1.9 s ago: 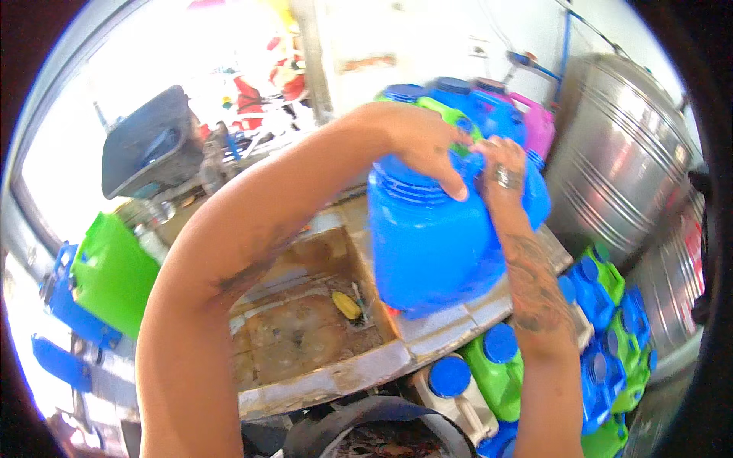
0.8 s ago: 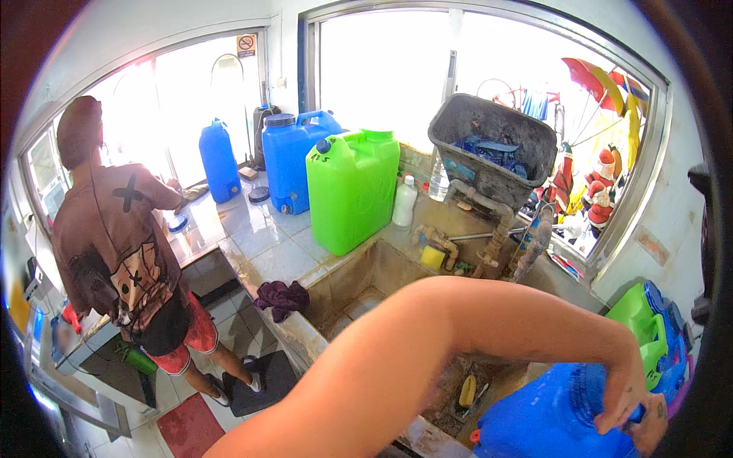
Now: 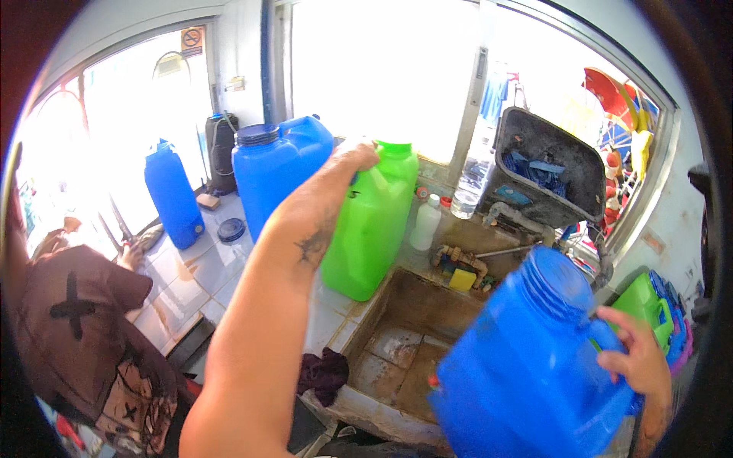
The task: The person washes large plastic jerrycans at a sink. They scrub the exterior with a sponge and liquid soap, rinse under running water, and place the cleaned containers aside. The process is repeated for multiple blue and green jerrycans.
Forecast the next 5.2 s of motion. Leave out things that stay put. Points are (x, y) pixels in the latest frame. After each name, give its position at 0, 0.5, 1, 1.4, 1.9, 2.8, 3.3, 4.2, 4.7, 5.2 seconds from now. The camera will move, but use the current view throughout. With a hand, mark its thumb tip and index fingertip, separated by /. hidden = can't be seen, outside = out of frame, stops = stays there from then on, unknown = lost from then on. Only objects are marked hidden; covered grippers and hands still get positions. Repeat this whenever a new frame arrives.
blue jerrycan with handwriting: (533, 372) (423, 258) (384, 228) (379, 212) stops
green jerrycan: (369, 223) (345, 210) (325, 209) (343, 210) stops
green jerrycan: (644, 307) (644, 307) (644, 307) (644, 307) (635, 334) (530, 369) (513, 364) (476, 389) (474, 394) (475, 388)
large blue screw cap: hidden hidden hidden hidden (665, 284) (599, 318) (518, 342) (472, 367) stops
left hand: (370, 155)/(372, 149) (336, 149)/(345, 137) (329, 147)/(332, 139) (328, 185)/(332, 176) outside (472, 349)/(474, 338) (494, 331)/(487, 314) (460, 342)/(454, 340) (425, 343)/(419, 345) (483, 216)/(492, 219)
right hand: (602, 372)/(603, 316) (441, 192)/(444, 173) (388, 158)/(388, 156) (421, 248)/(421, 231) (667, 303)/(673, 293) (588, 364)/(585, 353) (542, 359)/(542, 345) (497, 394)/(504, 381) (497, 400)/(500, 387) (496, 394)/(501, 380)

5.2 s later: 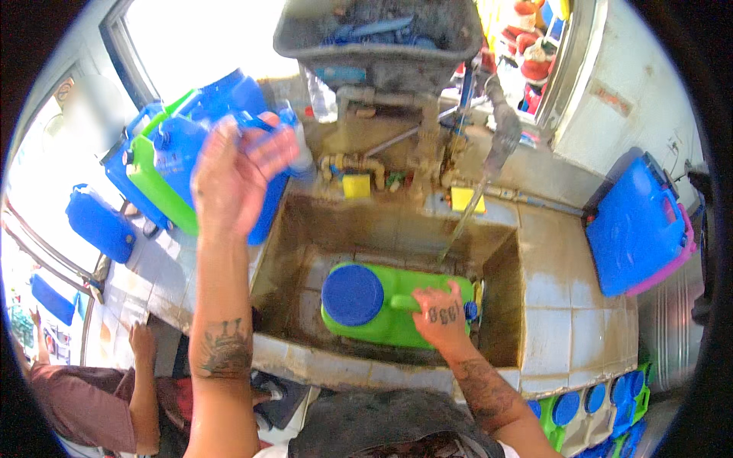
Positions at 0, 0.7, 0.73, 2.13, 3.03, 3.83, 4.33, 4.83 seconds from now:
green jerrycan: (395, 307) (405, 311) (404, 312) (375, 276) (351, 289) stops
yellow sponge with scouring pad: (467, 200) (467, 200) (467, 200) (456, 195) (434, 296) (435, 265) (414, 253) (423, 254)
white plastic soap bottle: (298, 147) (298, 147) (298, 147) (298, 147) (243, 146) (344, 199) (389, 187) (360, 164)
large blue screw cap: (352, 294) (367, 280) (367, 278) (317, 270) (307, 297) stops
left hand: (232, 128)/(252, 122) (413, 27)/(397, 15) (422, 29)/(409, 13) (380, 256)/(378, 235) (281, 152)/(264, 149) (312, 196)/(326, 163) (375, 180)/(391, 166) (352, 174)/(364, 159)
right hand: (416, 314)/(415, 296) (428, 297)/(432, 280) (431, 293)/(435, 276) (463, 206)/(461, 195) (449, 274)/(438, 275) (456, 250)/(440, 243) (438, 235)/(423, 232) (430, 223)/(417, 227)

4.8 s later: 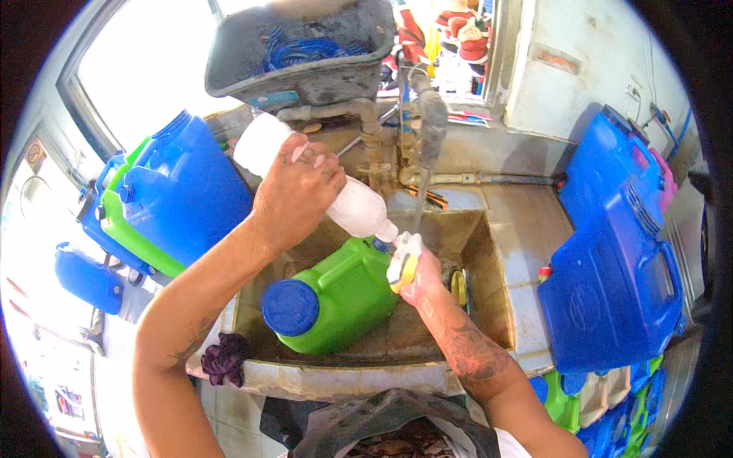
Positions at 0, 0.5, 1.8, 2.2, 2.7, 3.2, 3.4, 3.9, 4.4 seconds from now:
green jerrycan: (338, 295) (338, 295) (354, 296) (350, 300) (415, 285) (366, 291) (356, 295) (352, 297) (350, 298)
yellow sponge with scouring pad: (403, 263) (424, 302) (552, 283) (551, 257) (547, 303) (377, 277) (340, 252) (372, 297) (372, 275)
white plastic soap bottle: (321, 183) (240, 171) (254, 177) stops
large blue screw cap: (290, 307) (290, 307) (288, 306) (286, 309) (389, 251) (314, 284) (297, 299) (291, 294) (288, 298)
left hand: (317, 192)/(329, 176) (258, 180)/(242, 179) (356, 278)/(353, 251) (352, 285)/(352, 254) (443, 270)/(452, 252) (376, 259)/(373, 235) (370, 271)/(363, 252) (372, 269)/(360, 257) (330, 239)/(334, 236)
right hand: (408, 232)/(394, 237) (441, 285)/(425, 281) (561, 269)/(557, 266) (562, 244)/(554, 242) (564, 302)/(554, 289) (378, 308)/(378, 281) (365, 328)/(356, 293) (359, 325)/(344, 279) (384, 297)/(369, 283)

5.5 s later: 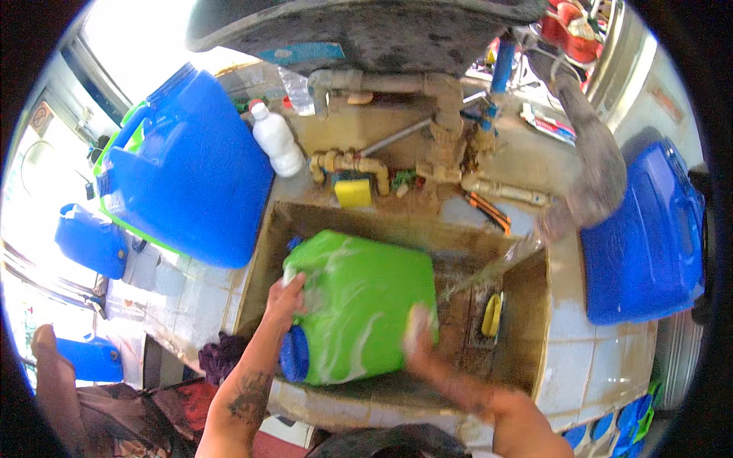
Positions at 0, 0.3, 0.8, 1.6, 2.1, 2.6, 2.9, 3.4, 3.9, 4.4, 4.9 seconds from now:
green jerrycan: (361, 307) (361, 304) (349, 314) (378, 326) (408, 333) (371, 320) (377, 311) (360, 313) (378, 323) (354, 319) (402, 309)
yellow sponge with scouring pad: (417, 321) (430, 280) (426, 267) (416, 236) (405, 298) (432, 287) (386, 221) (395, 232) (406, 247) (390, 288) (435, 297)
large blue screw cap: (293, 353) (297, 352) (278, 354) (320, 344) (319, 318) (317, 260) (343, 239) (330, 250) (377, 236) (431, 275) (357, 272)
left hand: (315, 270)/(316, 278) (313, 271)/(314, 273) (311, 283)/(312, 277) (369, 295)/(371, 274) (358, 314)/(355, 301) (320, 301)/(324, 296) (332, 298)/(332, 297) (326, 314)/(329, 301) (371, 302)/(359, 291) (353, 296)/(356, 290) (326, 307)/(326, 287)
right hand: (396, 328)/(406, 302) (411, 283)/(415, 267) (384, 258)/(378, 253) (411, 237)/(407, 234) (422, 313)/(415, 284) (410, 290)/(405, 271) (388, 258)/(391, 235) (400, 253)/(397, 244) (389, 259)/(414, 226) (398, 305)/(399, 272) (425, 316)/(438, 281)

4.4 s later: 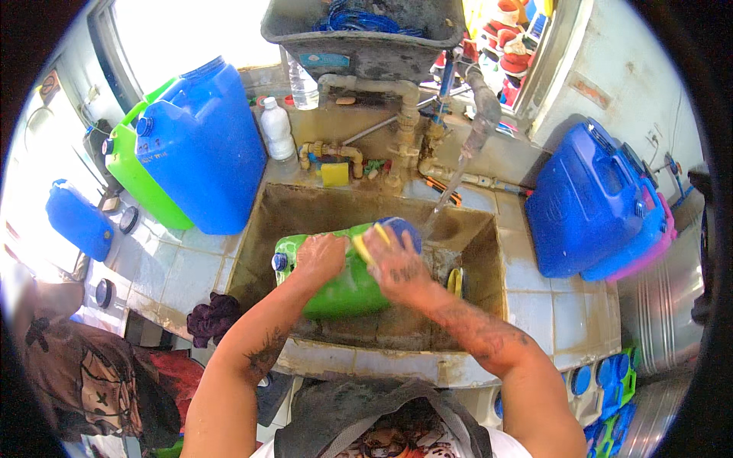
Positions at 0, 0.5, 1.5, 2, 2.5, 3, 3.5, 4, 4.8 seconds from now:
green jerrycan: (338, 277) (376, 278) (325, 277) (331, 274) (330, 280) (332, 275) (373, 264) (366, 265) (372, 260)
yellow sponge with scouring pad: (369, 243) (405, 250) (391, 275) (426, 261) (453, 223) (453, 189) stops
large blue screw cap: (400, 236) (336, 247) (258, 248) (263, 242) (267, 237) (275, 231) (308, 254) (343, 243) (397, 224)
left hand: (337, 255)/(339, 252) (309, 279)/(308, 261) (365, 263)/(366, 248) (366, 261)/(365, 247) (376, 284)/(378, 270) (373, 274)/(377, 265) (411, 235)/(412, 232) (328, 229)/(321, 214) (350, 242)/(349, 209)
right hand: (376, 258)/(375, 231) (398, 266)/(407, 239) (387, 289)/(383, 273) (426, 262)/(421, 260) (448, 231)/(449, 227) (432, 210)/(433, 199) (420, 253)/(432, 237) (406, 258)/(419, 242) (427, 221)/(416, 219)

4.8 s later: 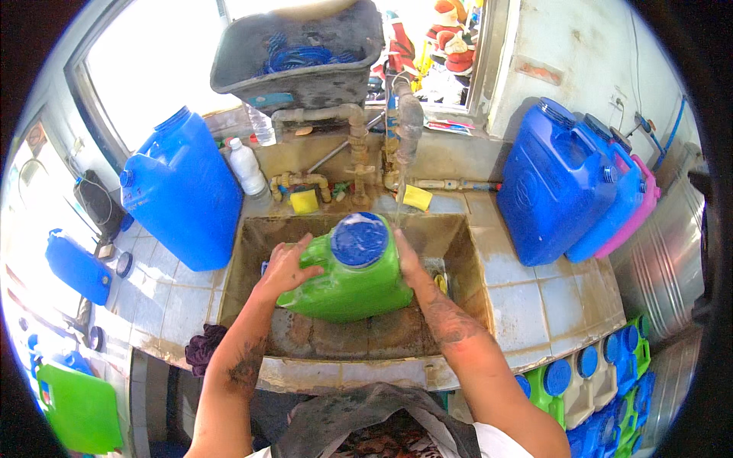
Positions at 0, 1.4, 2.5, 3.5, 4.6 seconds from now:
green jerrycan: (347, 278) (402, 257) (331, 283) (354, 272) (355, 269)
large blue screw cap: (360, 240) (473, 259) (402, 201) (502, 273) (502, 273)
translucent white inner lid: hidden hidden (365, 249) (396, 235) (503, 268)
left hand: (321, 264)/(315, 233) (397, 201)/(390, 198) (304, 259)/(315, 249) (334, 251)/(344, 241) (299, 256)/(293, 256)
right hand: (396, 233)/(387, 232) (457, 258)/(479, 232) (426, 177)/(401, 183) (390, 262)/(393, 252) (480, 273)/(488, 262)

